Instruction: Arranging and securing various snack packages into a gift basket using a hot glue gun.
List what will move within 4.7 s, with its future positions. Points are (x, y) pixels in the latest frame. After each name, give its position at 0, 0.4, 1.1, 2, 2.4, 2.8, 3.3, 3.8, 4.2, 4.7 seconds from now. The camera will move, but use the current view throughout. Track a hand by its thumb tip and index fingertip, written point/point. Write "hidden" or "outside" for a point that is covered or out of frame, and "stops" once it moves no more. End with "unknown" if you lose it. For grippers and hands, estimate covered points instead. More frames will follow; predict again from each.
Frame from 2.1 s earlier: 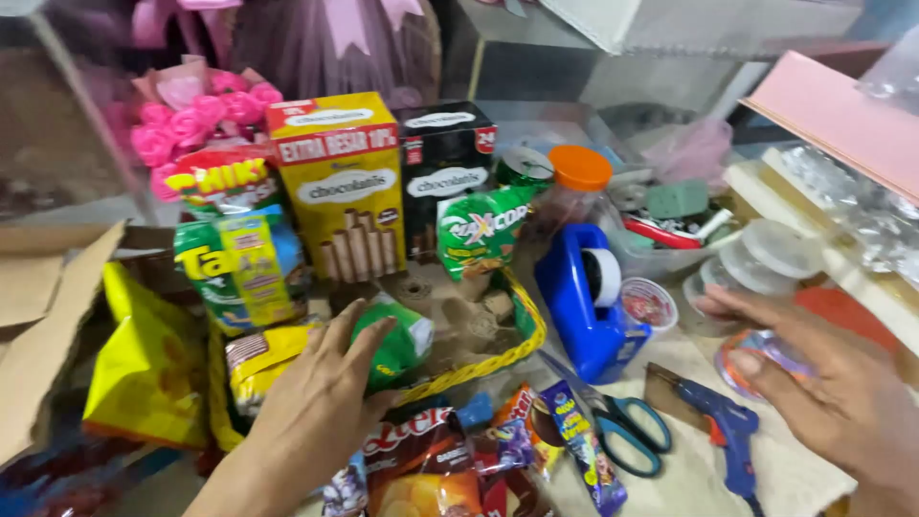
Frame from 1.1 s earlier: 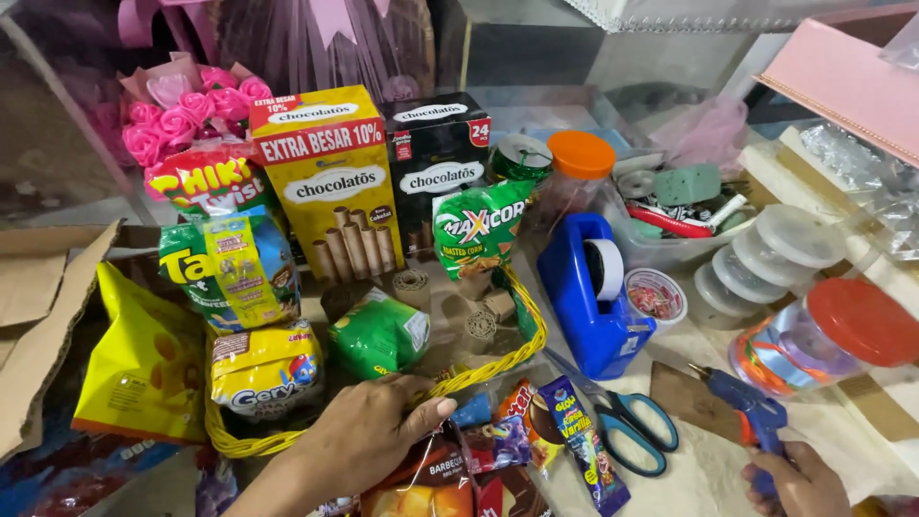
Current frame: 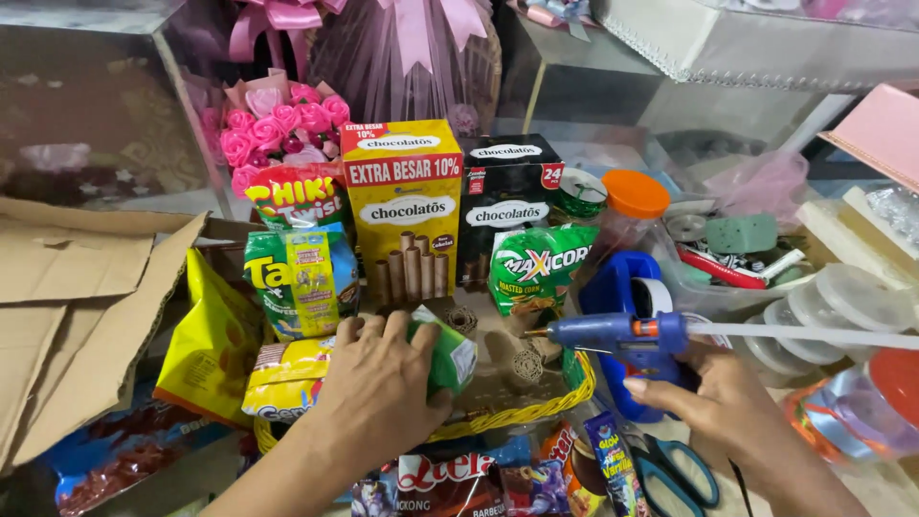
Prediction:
blue hot glue gun: (632, 339) (583, 324) (593, 344) (616, 342) (632, 341) (639, 344) stops
green Chitato Lite chip bag: (442, 353) (442, 382) (423, 388) (428, 383) (446, 344) (454, 340) (437, 381) (441, 317) (468, 280) (465, 281)
left hand: (451, 396)/(430, 338) (468, 391)/(426, 372) (458, 316)/(452, 305) (412, 422)/(435, 326) (453, 298)/(398, 314) (455, 271)/(406, 335) (458, 347)/(427, 326) (440, 342)/(424, 258) (463, 298)/(454, 237) (459, 301)/(456, 234)
right hand: (633, 384)/(629, 355) (587, 360)/(588, 337) (596, 378)/(592, 356) (624, 379)/(617, 369) (636, 378)/(631, 361) (639, 380)/(636, 369) (648, 386)/(654, 391) (652, 387)/(648, 372) (650, 389)/(647, 377) (644, 389)/(643, 382)

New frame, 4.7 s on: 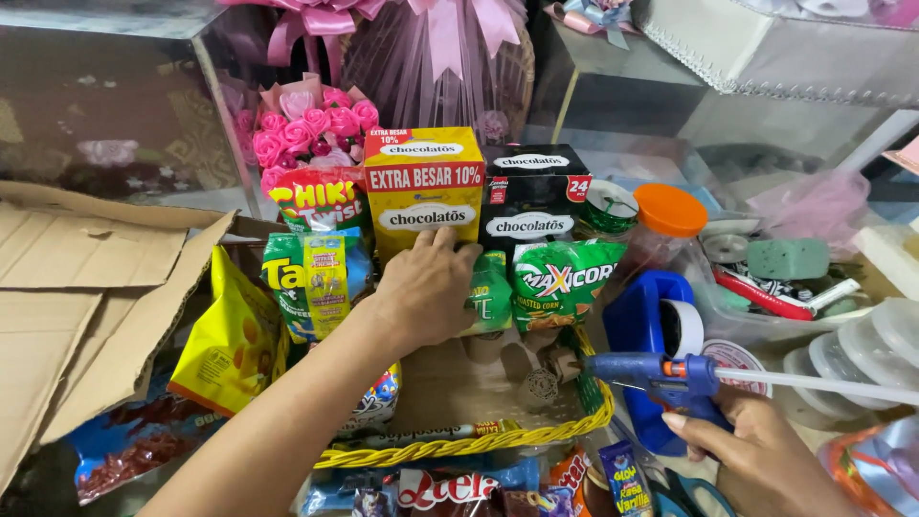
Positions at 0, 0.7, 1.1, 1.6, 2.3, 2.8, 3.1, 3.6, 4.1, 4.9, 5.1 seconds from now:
blue hot glue gun: (666, 378) (673, 378) (674, 377) (668, 378) (678, 373) (677, 373) (676, 373) (676, 373) (683, 360) (690, 362) (693, 372)
green Chitato Lite chip bag: (485, 294) (445, 399) (445, 399) (445, 399) (458, 348) (479, 300) (483, 300) (485, 301) (493, 299) (495, 275) (440, 374)
left hand: (477, 315)/(479, 246) (510, 346)/(434, 368) (469, 327)/(471, 315) (452, 322)/(463, 323) (457, 365)/(473, 290) (480, 310)/(494, 246) (485, 311)/(495, 250) (492, 315)/(500, 254) (498, 312)/(507, 255) (496, 295)/(503, 211) (449, 403)/(456, 287)
right hand: (670, 422)/(669, 414) (678, 420)/(677, 421) (680, 422)/(674, 405) (672, 420)/(673, 418) (678, 417)/(681, 429) (677, 418)/(676, 416) (676, 417)/(677, 416) (674, 417)/(675, 416) (677, 401)/(676, 408) (677, 400)/(671, 370) (679, 407)/(667, 426)

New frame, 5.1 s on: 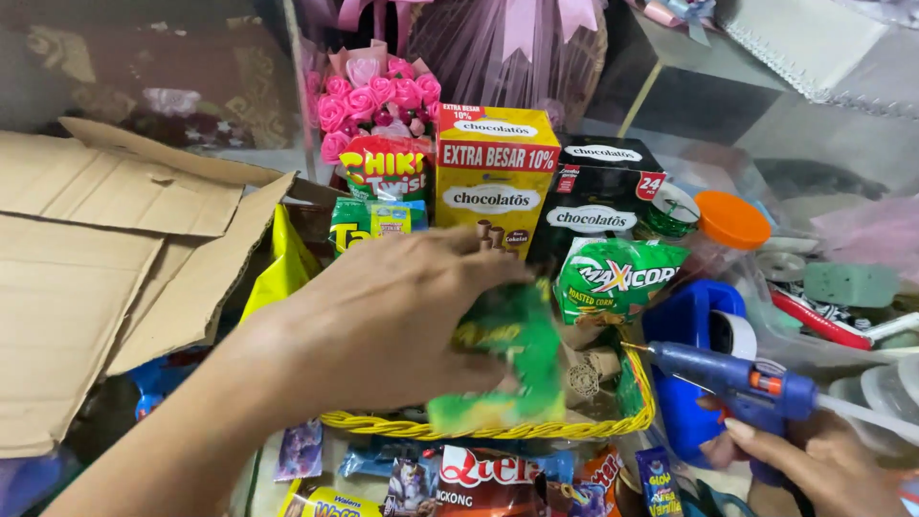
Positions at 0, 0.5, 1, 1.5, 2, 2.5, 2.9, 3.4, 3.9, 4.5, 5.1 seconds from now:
blue hot glue gun: (744, 388) (689, 359) (643, 363) (582, 341) (552, 331) (552, 332) (541, 326) (548, 326) (567, 354) stops
green Chitato Lite chip bag: (505, 359) (390, 464) (366, 493) stops
rolled cardboard tube: (523, 333) (523, 333) (522, 338) (521, 300) (486, 298) (452, 305) (473, 308) hidden hidden hidden hidden
left hand: (512, 389)/(524, 273) outside/(420, 391) (529, 323)/(530, 312) (508, 283)/(514, 275) (462, 298)/(493, 253) (437, 318)/(448, 269) (464, 307)/(498, 264) (554, 262)/(518, 252) (590, 276)/(582, 280) (583, 265)/(583, 273) (588, 269)/(593, 265)
right hand: (726, 422)/(709, 439) (681, 398)/(664, 389) (642, 401)/(644, 394) (579, 373)/(597, 364) (543, 353)/(569, 372) (550, 359)/(579, 382) (538, 352)/(559, 380) (538, 349)/(559, 351) (547, 350)/(561, 351) (548, 349)/(567, 363) (557, 353)/(568, 368)

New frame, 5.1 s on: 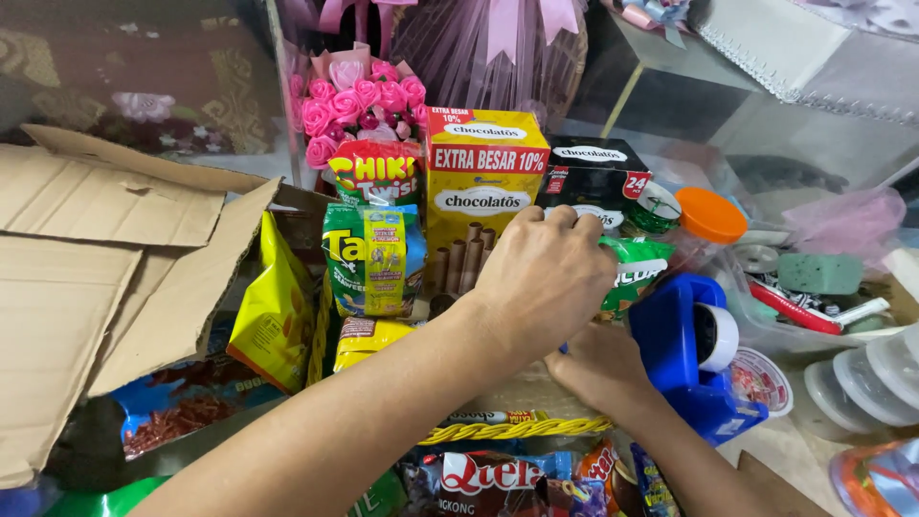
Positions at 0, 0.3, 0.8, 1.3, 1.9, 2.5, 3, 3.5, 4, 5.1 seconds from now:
blue hot glue gun: (563, 348) (572, 347) (578, 338) (576, 341) (573, 337) (572, 333) (585, 333) (582, 340) (581, 339) (577, 333)
left hand: (584, 266)/(589, 262) (586, 269)/(589, 267) (589, 257)/(586, 258) (591, 260)/(590, 258) (583, 254)/(584, 253) (582, 253)/(581, 249) (592, 256)/(592, 247) (592, 258)/(596, 244) (588, 258)/(594, 245) (584, 246)/(581, 253)
right hand: (553, 349)/(564, 363) (549, 346)/(565, 367) (558, 339)/(575, 349) (550, 335)/(568, 348) (546, 334)/(570, 357) (550, 336)/(578, 354) (569, 330)/(596, 359) (562, 337)/(594, 364) (560, 341)/(589, 364) (555, 328)/(579, 342)

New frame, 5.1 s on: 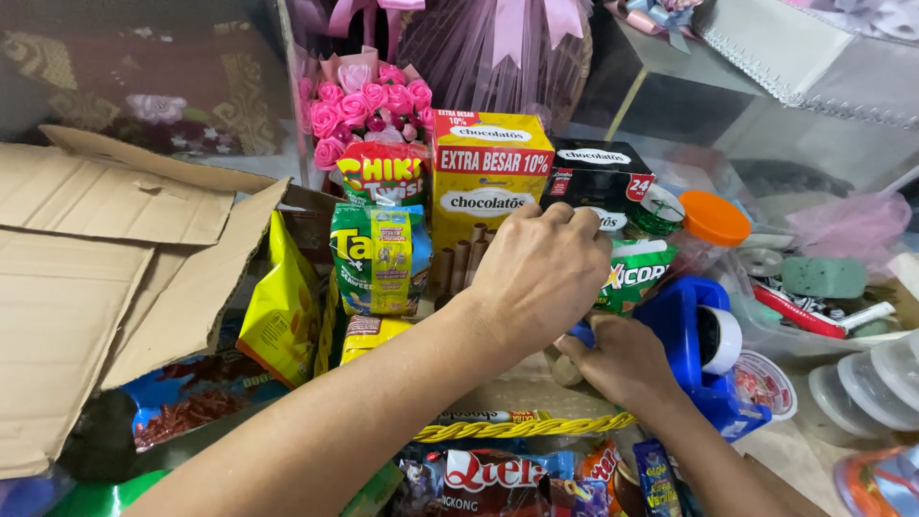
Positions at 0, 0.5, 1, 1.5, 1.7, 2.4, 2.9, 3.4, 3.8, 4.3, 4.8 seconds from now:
left hand: (588, 248)/(585, 255) (590, 258)/(591, 252) (604, 265)/(597, 263) (586, 267)/(583, 271) (587, 266)/(586, 270) (584, 267)/(580, 269) (582, 269)/(579, 271) (586, 272)/(581, 277) (580, 269)/(577, 272) (576, 276)/(572, 277) (585, 286)/(581, 287)
right hand: (559, 330)/(582, 344) (554, 339)/(585, 365) (564, 332)/(584, 358) (562, 332)/(586, 357) (572, 344)/(584, 359) (573, 352)/(576, 358) (569, 352)/(575, 360) (569, 355)/(573, 358) (568, 355)/(571, 358) (569, 353)/(570, 362) (569, 363)/(574, 363)

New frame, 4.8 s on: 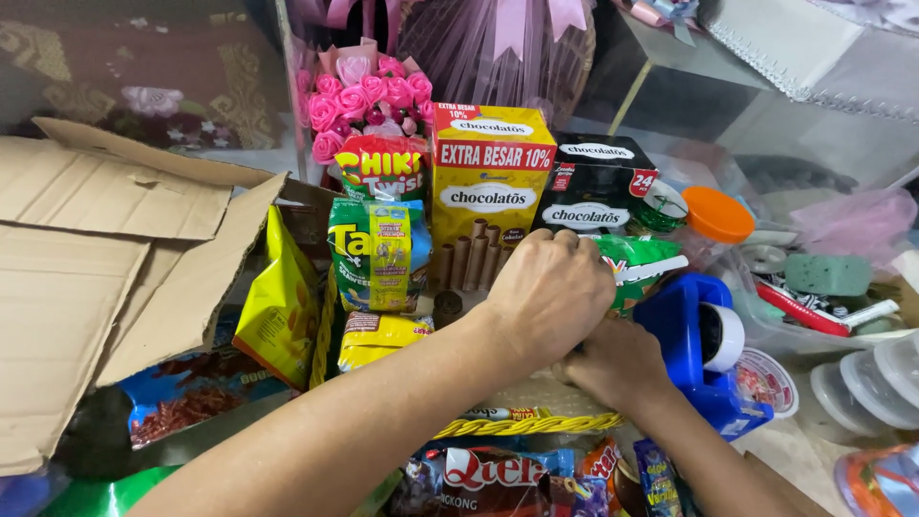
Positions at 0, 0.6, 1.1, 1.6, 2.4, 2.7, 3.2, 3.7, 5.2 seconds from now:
blue hot glue gun: hidden hidden hidden hidden hidden hidden hidden (571, 346) outside
left hand: (588, 283)/(584, 285) (582, 282)/(576, 282) (580, 280)/(574, 281) (591, 284)/(582, 287) (585, 285)/(580, 286) (586, 282)/(582, 283) (581, 287)/(577, 287) (583, 283)/(578, 284) (477, 356)/(473, 323)
right hand: (571, 360)/(576, 361) (562, 359)/(564, 355) (550, 355)/(549, 345) (571, 359)/(576, 361) (560, 355)/(566, 364) (563, 359)/(565, 359) (557, 359)/(559, 358) (555, 356)/(566, 352) outside

